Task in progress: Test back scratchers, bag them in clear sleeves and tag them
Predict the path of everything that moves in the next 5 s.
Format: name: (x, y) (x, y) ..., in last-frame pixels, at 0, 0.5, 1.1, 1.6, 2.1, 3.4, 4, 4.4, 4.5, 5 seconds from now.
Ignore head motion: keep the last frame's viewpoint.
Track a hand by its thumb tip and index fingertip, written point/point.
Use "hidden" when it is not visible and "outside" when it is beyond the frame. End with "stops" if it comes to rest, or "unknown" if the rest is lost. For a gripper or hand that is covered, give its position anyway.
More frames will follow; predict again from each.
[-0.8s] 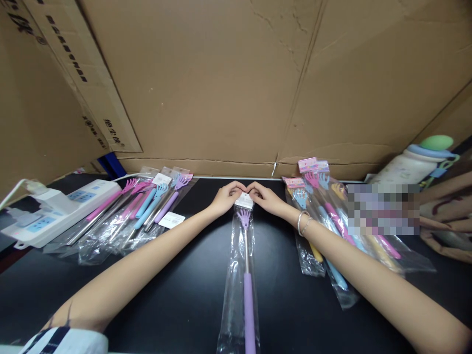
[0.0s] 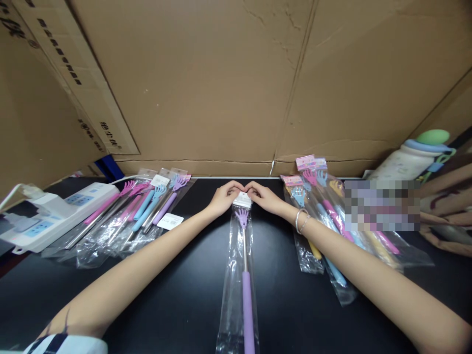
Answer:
purple back scratcher in clear tagged sleeve: (246, 268) (246, 266) (266, 268) stops
right hand: (248, 195)/(245, 193) (248, 193)/(246, 192) (250, 195)/(247, 195) (254, 195)/(249, 195) (254, 196)/(249, 195) (254, 196)/(249, 195) (253, 196)/(249, 195) (254, 196)/(250, 195) (254, 196)/(250, 195) (256, 199)/(255, 197)

